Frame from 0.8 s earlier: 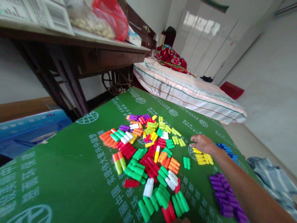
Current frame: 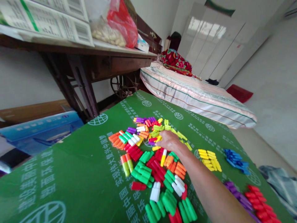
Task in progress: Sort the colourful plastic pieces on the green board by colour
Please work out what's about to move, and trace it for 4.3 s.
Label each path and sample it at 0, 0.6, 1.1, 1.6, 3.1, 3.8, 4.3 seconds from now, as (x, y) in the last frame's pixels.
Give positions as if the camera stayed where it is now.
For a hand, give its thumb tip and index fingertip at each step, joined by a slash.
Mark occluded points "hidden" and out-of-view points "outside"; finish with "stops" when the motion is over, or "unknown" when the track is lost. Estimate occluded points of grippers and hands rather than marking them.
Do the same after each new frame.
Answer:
bunch of yellow plastic pieces: (158, 139) (162, 142) (186, 159) (196, 176) (187, 180) (195, 167) (206, 141)
right hand: (156, 144)/(159, 141) (168, 146)/(165, 146) (201, 166)/(192, 174) (222, 187)/(210, 195) (203, 194)/(192, 181) (198, 175)/(194, 163) (207, 145)/(207, 141)

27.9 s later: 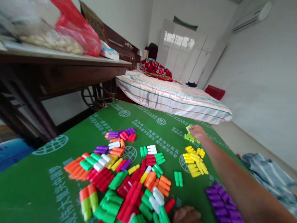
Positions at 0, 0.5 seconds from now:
lime green plastic piece: (189, 128) (192, 133)
right hand: (187, 129)/(190, 131) (192, 132)/(194, 133)

